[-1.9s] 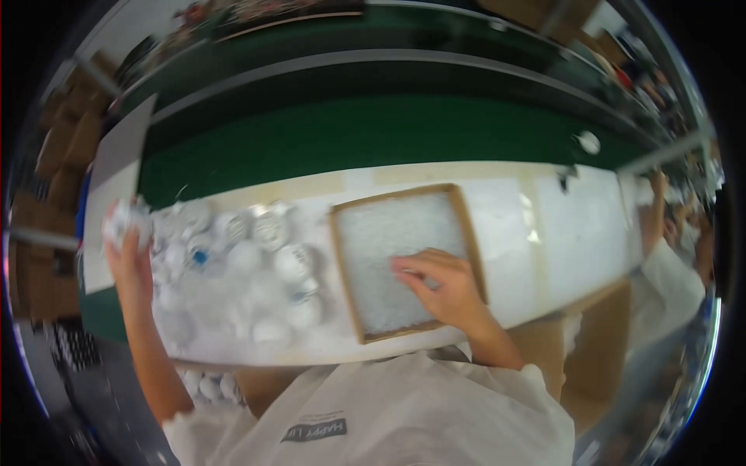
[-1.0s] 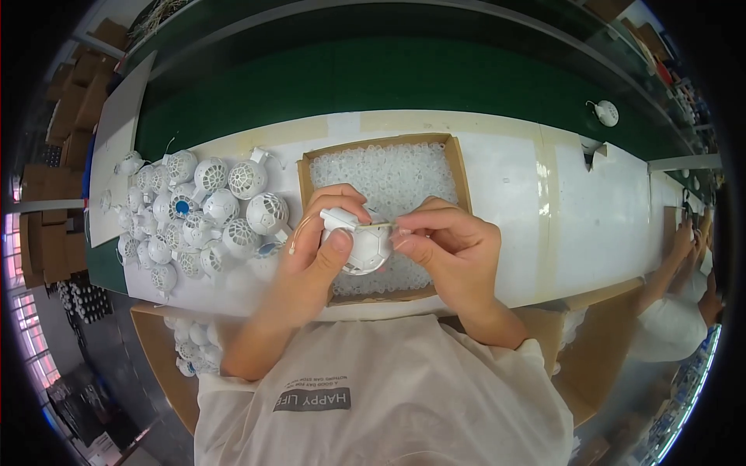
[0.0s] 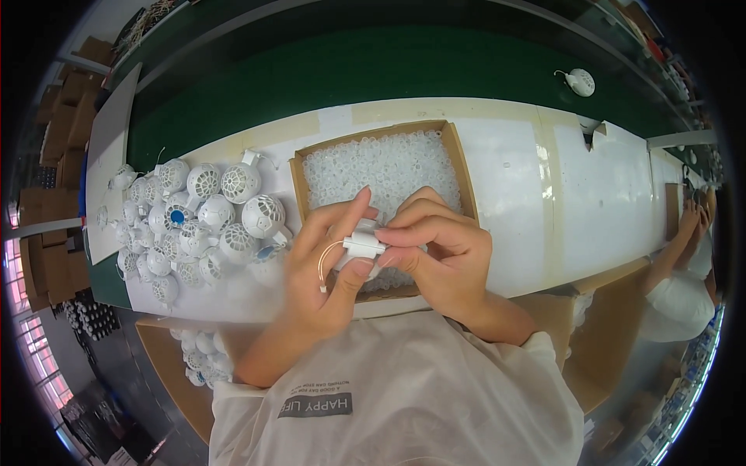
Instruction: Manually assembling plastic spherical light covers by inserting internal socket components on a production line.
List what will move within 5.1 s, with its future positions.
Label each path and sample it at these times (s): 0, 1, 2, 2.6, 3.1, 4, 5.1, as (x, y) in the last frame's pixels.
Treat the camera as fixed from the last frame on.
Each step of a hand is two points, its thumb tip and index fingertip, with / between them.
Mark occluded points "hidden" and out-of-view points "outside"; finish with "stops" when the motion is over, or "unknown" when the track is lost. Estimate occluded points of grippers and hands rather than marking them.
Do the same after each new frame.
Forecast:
white spherical light cover with wires: (361, 250) (363, 273) (367, 301) (321, 254) (342, 265) (346, 263) (360, 270)
left hand: (375, 255)/(369, 193) (384, 321)/(345, 198) (339, 328)/(381, 247) (287, 237)/(316, 213) (332, 257)/(345, 234) (350, 266)/(352, 238) (367, 264)/(356, 206)
right hand: (375, 260)/(377, 239) (363, 303)/(353, 254) (392, 269)/(386, 244) (406, 218)/(408, 216) (380, 260)/(375, 243) (392, 261)/(392, 242) (371, 265)/(372, 238)

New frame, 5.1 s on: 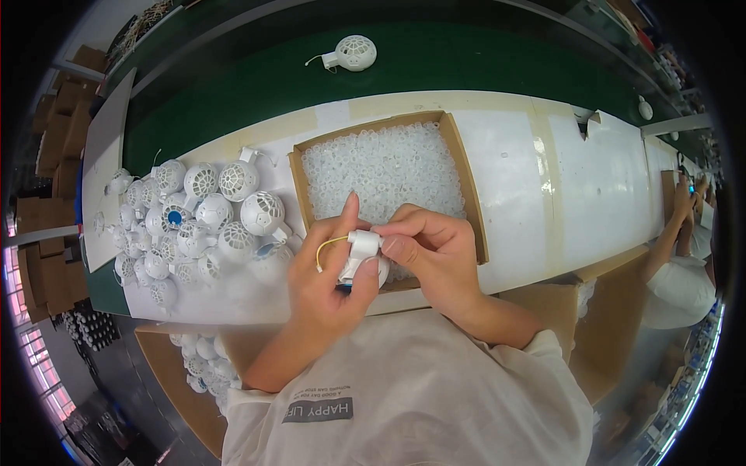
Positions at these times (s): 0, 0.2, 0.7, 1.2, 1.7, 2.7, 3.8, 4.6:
white spherical light cover with wires: (364, 263) (368, 272) (366, 264) (212, 388) hidden hidden hidden hidden
white spherical light cover with wires: (126, 268) (126, 268) (126, 268) (126, 268) (126, 268) (277, 260) (318, 276) (334, 266)
left hand: (371, 257)/(358, 198) (377, 264)/(369, 205) (381, 260)/(374, 210) (215, 389)/(202, 386) (137, 307)/(132, 301) (256, 258)/(240, 215) (329, 262)/(322, 249) (344, 265)/(310, 200)
right hand: (375, 257)/(375, 230) (386, 262)/(391, 244) (398, 246)/(406, 236) (398, 227)/(397, 219) (413, 206)/(414, 204) (395, 232)/(377, 231) (368, 246)/(348, 237) (357, 251)/(341, 245)

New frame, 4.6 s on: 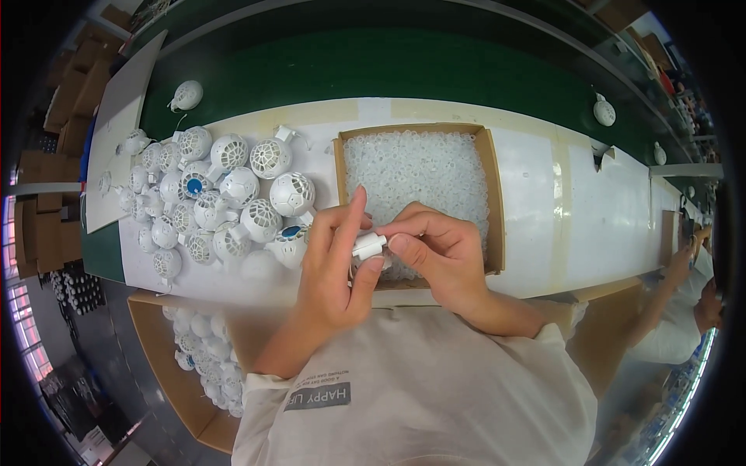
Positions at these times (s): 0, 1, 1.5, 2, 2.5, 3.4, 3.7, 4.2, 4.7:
white spherical light cover with wires: (364, 254) (388, 291) (381, 255) (377, 269) (381, 295) (365, 246) (364, 258) (370, 259) (364, 255)
left hand: (379, 253)/(359, 186) (383, 239)/(379, 183) (426, 296)/(343, 170) (420, 296)/(413, 209) (364, 270)/(393, 209) (357, 233)/(359, 212) (350, 233)/(355, 227) (373, 242)/(373, 229) (364, 237)/(362, 223)
right hand: (394, 242)/(379, 234) (406, 250)/(409, 238) (405, 255)/(394, 214) (396, 269)/(383, 241) (401, 294)/(386, 270) (425, 223)/(408, 202) (404, 236)/(383, 216) (410, 235)/(384, 213) (393, 251)/(378, 215)

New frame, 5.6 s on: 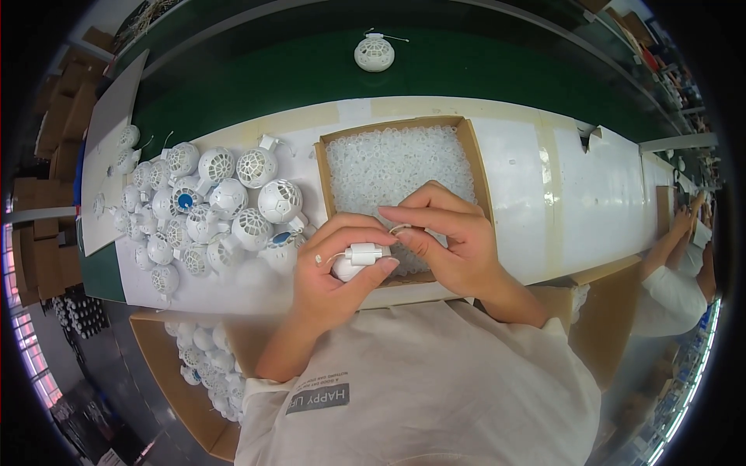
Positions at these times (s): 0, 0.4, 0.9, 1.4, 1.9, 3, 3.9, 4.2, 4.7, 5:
white spherical light cover with wires: (356, 260) (362, 265) (377, 274) (392, 287) (379, 271) (378, 293) (304, 330) (211, 382) hidden hidden
white spherical light cover with wires: (374, 54) (374, 54) (374, 54) (374, 54) (374, 54) (374, 54) (374, 54) (374, 54) (374, 54) (160, 118)
left hand: (392, 264)/(388, 245) (386, 278)/(373, 237) (382, 275)/(369, 237) (404, 271)/(384, 235) (425, 337)/(372, 225) (419, 337)/(412, 258) (371, 366)/(308, 270) (226, 379)/(192, 366) (150, 248)/(135, 227) (162, 115)/(150, 104)
right hand: (401, 237)/(385, 211) (397, 253)/(391, 240) (393, 269)/(390, 253) (412, 249)/(418, 251) (404, 282)/(403, 260) (383, 297)/(371, 286) (379, 300)/(355, 257) (433, 204)/(424, 193) (439, 210)/(424, 200) (432, 219)/(416, 213)

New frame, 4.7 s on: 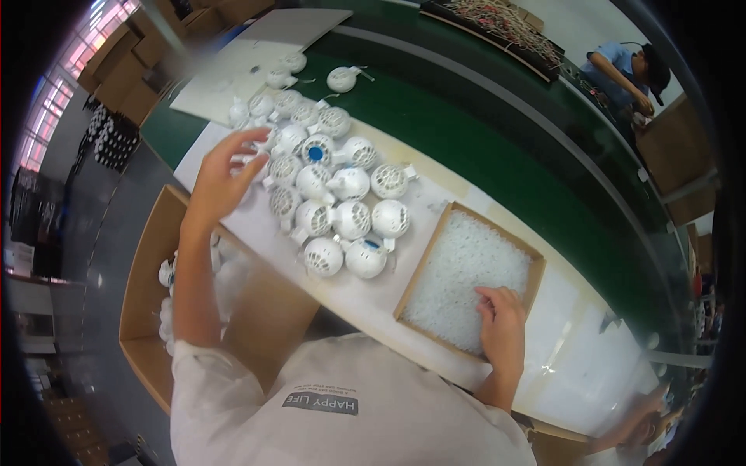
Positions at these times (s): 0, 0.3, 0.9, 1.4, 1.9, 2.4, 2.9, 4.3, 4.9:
white spherical light cover with wires: (342, 79) (333, 78) (394, 165) (393, 250) (423, 263) (408, 278) (435, 306) (433, 334) (446, 311)
left hand: (263, 159)/(265, 133) (331, 75)/(329, 57) (398, 135)/(408, 118) (420, 259)/(423, 236) (454, 276)/(454, 258) (442, 282)/(444, 263) (445, 332)/(479, 273) (455, 324)/(474, 279) (439, 366)/(488, 289)
right hand: (484, 308)/(480, 295) (477, 311)/(472, 299) (467, 311)/(466, 305) (478, 303)/(482, 299) (463, 297)/(474, 291) (450, 289)/(458, 278) (449, 304)/(454, 291) (443, 338)/(451, 315) (429, 334)/(436, 308)

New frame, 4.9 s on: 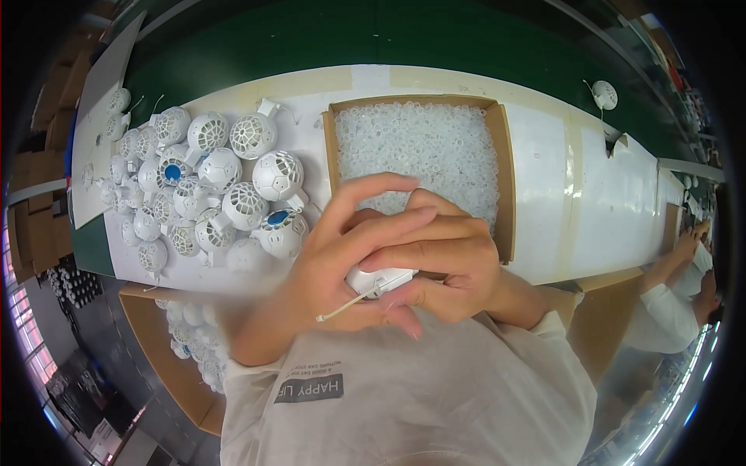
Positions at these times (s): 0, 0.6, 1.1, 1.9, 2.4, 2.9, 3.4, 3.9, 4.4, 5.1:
white spherical light cover with wires: (379, 277) (376, 287) (387, 282) (378, 230) (351, 224) (341, 225) (339, 234) (370, 289) (374, 234) (381, 229)
left hand: (420, 328)/(430, 205) (415, 354)/(419, 219) (403, 338)/(410, 193) (369, 234)/(378, 164) (305, 212)/(351, 170) (322, 227)/(333, 188) (362, 255)/(352, 223) (336, 273)/(366, 238) (376, 233)/(369, 204) (409, 224)/(406, 195)
right hand: (387, 296)/(372, 267) (384, 305)/(376, 268) (400, 282)/(409, 275) (431, 211)/(430, 198) (431, 219)/(430, 212) (432, 208)/(431, 203) (432, 206)/(432, 201) (442, 200)/(434, 190) (436, 235)/(443, 215) (430, 232)/(433, 205)

